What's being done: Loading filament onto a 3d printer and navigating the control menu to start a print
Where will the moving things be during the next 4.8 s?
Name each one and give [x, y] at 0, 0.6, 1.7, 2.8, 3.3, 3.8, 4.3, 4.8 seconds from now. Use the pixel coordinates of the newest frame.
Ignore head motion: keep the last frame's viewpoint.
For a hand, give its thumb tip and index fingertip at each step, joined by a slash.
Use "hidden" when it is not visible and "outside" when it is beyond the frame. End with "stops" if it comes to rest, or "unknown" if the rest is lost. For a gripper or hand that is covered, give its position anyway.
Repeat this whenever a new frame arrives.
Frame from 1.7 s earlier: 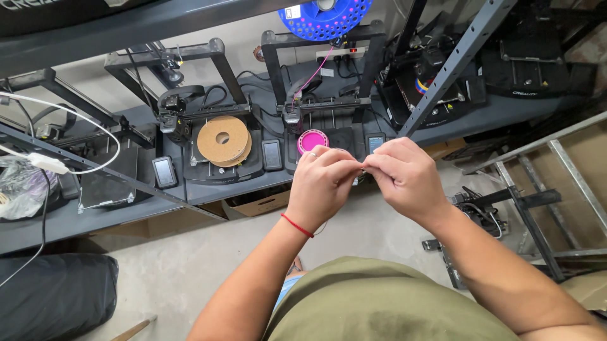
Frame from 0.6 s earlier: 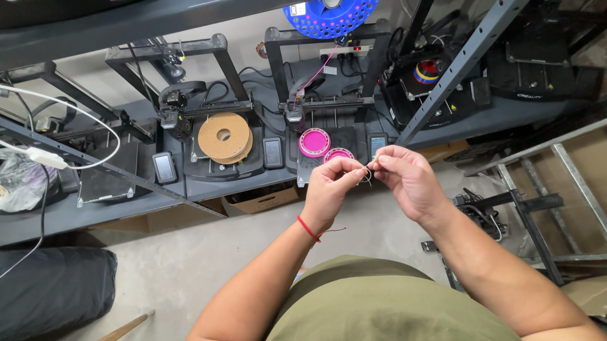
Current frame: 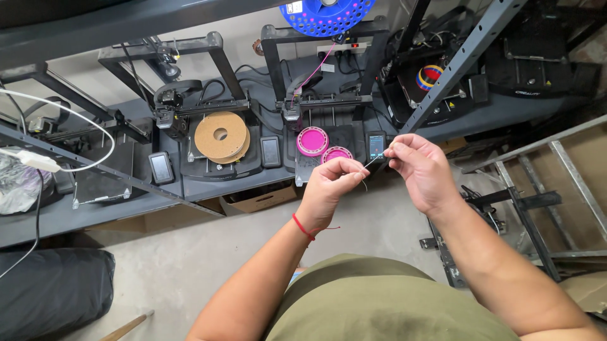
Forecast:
short white filament scrap: [366, 168] [302, 185] hidden hidden hidden hidden hidden hidden
left hand: [362, 174]/[362, 173] [305, 189]/[301, 192] outside [135, 314]/[136, 301] [310, 277]/[315, 258] [349, 253]/[352, 249] [296, 201]/[300, 186] [280, 220]/[279, 210]
right hand: [394, 146]/[391, 145] [319, 190]/[315, 187] outside outside [367, 296]/[352, 293] [364, 269]/[323, 261] [333, 181]/[311, 184] [276, 213]/[258, 229]

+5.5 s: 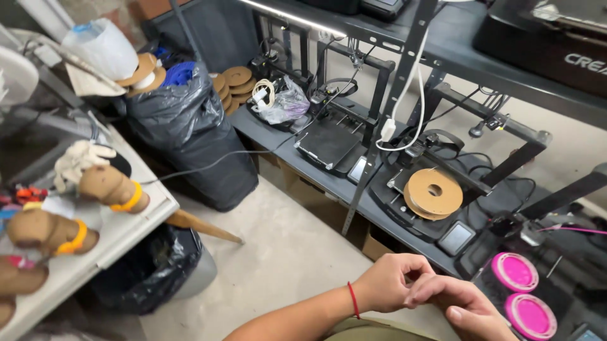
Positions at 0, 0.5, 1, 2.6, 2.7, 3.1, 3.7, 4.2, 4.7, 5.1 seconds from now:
left hand: [430, 298]/[428, 289] [330, 232]/[326, 227] [303, 156]/[304, 148] outside outside [258, 48]/[265, 42] [288, 116]/[300, 120] [328, 190]/[336, 197] [355, 291]/[367, 299] outside
right hand: [450, 311]/[418, 302] [328, 224]/[311, 225] [297, 132]/[286, 139] [309, 105]/[308, 105] [307, 104]/[306, 104] [290, 86]/[285, 89] [361, 107]/[351, 111] [366, 189]/[354, 190] [350, 251]/[339, 244] [388, 340]/[380, 319]

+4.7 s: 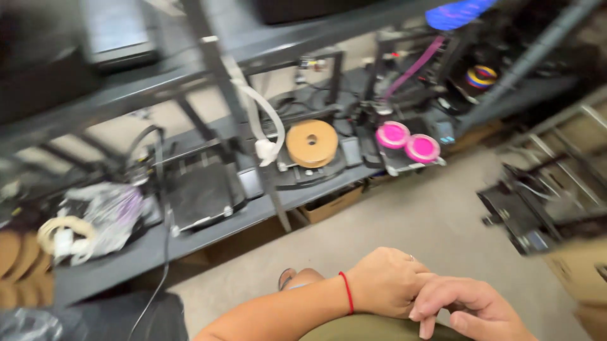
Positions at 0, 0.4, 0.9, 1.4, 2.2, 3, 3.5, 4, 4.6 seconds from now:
left hand: [431, 304]/[438, 293] [501, 313]/[532, 307] [524, 198]/[508, 199] [576, 165]/[563, 167] outside outside outside outside outside
right hand: [452, 318]/[420, 316] [543, 329]/[507, 316] [560, 170]/[529, 176] outside/[591, 151] outside outside outside outside outside

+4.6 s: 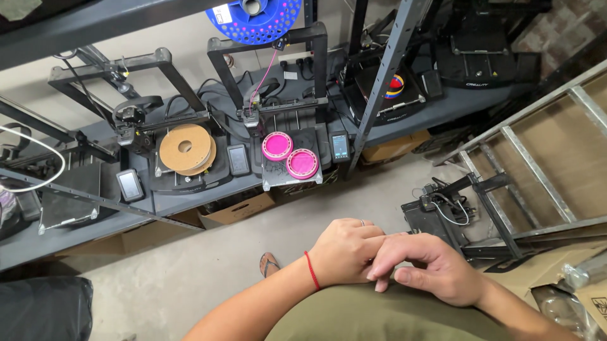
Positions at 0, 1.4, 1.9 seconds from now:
left hand: [395, 264]/[380, 254] [310, 290]/[319, 280] [249, 326]/[267, 305]
right hand: [396, 273]/[372, 276] [279, 320]/[266, 321] outside

